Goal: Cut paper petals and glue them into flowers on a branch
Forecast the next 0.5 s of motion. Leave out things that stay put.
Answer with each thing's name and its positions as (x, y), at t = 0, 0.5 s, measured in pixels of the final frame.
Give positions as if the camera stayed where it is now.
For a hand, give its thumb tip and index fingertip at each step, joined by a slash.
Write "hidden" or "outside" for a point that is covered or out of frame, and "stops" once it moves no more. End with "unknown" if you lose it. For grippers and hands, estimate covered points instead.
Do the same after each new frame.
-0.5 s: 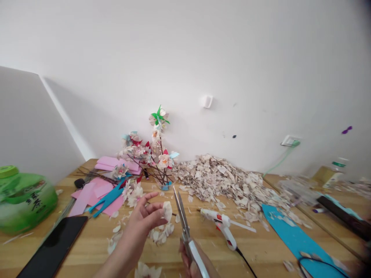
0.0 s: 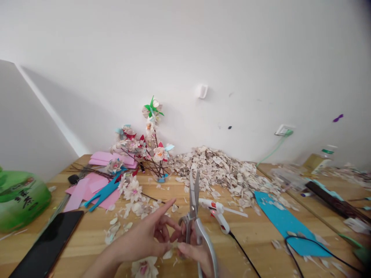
silver scissors: (195, 219) (208, 218)
white paper petal: (173, 245) (177, 225)
left hand: (172, 247)/(176, 198) (175, 227)/(173, 201)
right hand: (181, 243)/(182, 231) (185, 226)/(191, 224)

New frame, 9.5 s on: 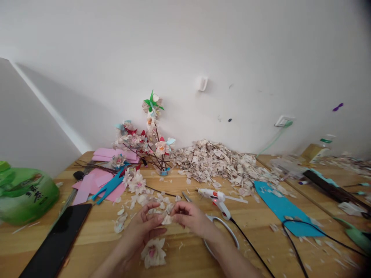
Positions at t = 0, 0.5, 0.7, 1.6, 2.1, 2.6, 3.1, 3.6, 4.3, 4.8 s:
white hot glue gun: (216, 196) (216, 196) (213, 194) (197, 221) stops
white paper petal: (167, 219) (158, 207) (158, 208) (161, 208) stops
left hand: (165, 214)/(158, 204) (159, 206)/(150, 199) (158, 207)/(149, 200) stops
right hand: (172, 217)/(175, 217) (224, 209)/(226, 202) (214, 206)/(215, 199) (193, 233)/(194, 227) (194, 233)/(195, 230) (193, 235)/(196, 231) (194, 234)/(198, 232) (194, 233)/(196, 232) (193, 233)/(197, 231) (192, 234)/(200, 233)

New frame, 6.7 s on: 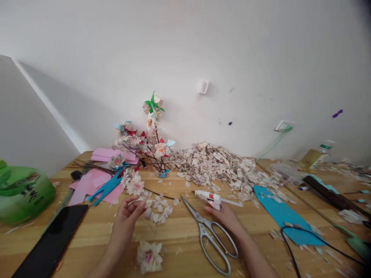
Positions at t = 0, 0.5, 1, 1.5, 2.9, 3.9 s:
white flower with pink center: (150, 256) (150, 256) (147, 259) (182, 229) (178, 249) (180, 238)
white paper petal: (143, 199) (142, 198) (139, 199) (144, 202) (169, 237) (169, 225)
left hand: (145, 201)/(138, 198) (140, 199)/(133, 197) (137, 197)/(131, 196) (141, 200)/(135, 197) (170, 231)/(165, 222) (164, 222)/(170, 214)
right hand: (207, 207)/(209, 200) (198, 229)/(196, 214) (157, 257)/(148, 227) (177, 234)/(187, 201) (174, 250)/(176, 224) (174, 240)/(184, 220)

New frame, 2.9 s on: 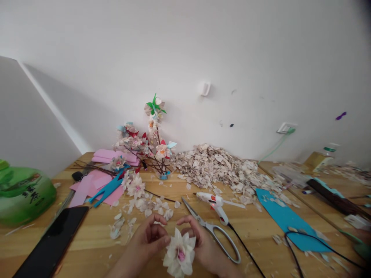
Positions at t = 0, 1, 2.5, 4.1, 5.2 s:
white flower with pink center: (180, 254) (181, 242) (181, 237) (164, 243) (142, 221)
white paper petal: (170, 241) (170, 229) hidden hidden hidden
left hand: (172, 235)/(166, 226) (166, 226)/(171, 217) (167, 223)/(169, 207) (133, 204)/(128, 197) (136, 213)/(130, 197)
right hand: (175, 254)/(177, 227) (176, 244)/(185, 223) (177, 239)/(187, 224) (167, 248)/(165, 226) (187, 215)/(189, 210)

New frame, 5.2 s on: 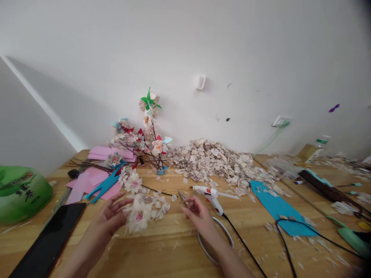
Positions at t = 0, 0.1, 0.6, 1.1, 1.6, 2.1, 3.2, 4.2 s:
white flower with pink center: (138, 215) (124, 207) (154, 230) (159, 247) stops
left hand: (131, 208)/(126, 193) (116, 202)/(109, 188) (147, 221)/(140, 204) (137, 222)/(138, 202) (118, 208)/(113, 198) (125, 210)/(122, 201) (157, 219)/(154, 202) (158, 217)/(153, 202)
right hand: (183, 208)/(185, 203) (189, 202)/(194, 202) (176, 223)/(173, 219) (185, 204)/(192, 210) (171, 204)/(173, 203) (171, 206)/(172, 197) (164, 219)/(167, 209) (161, 221)/(169, 207)

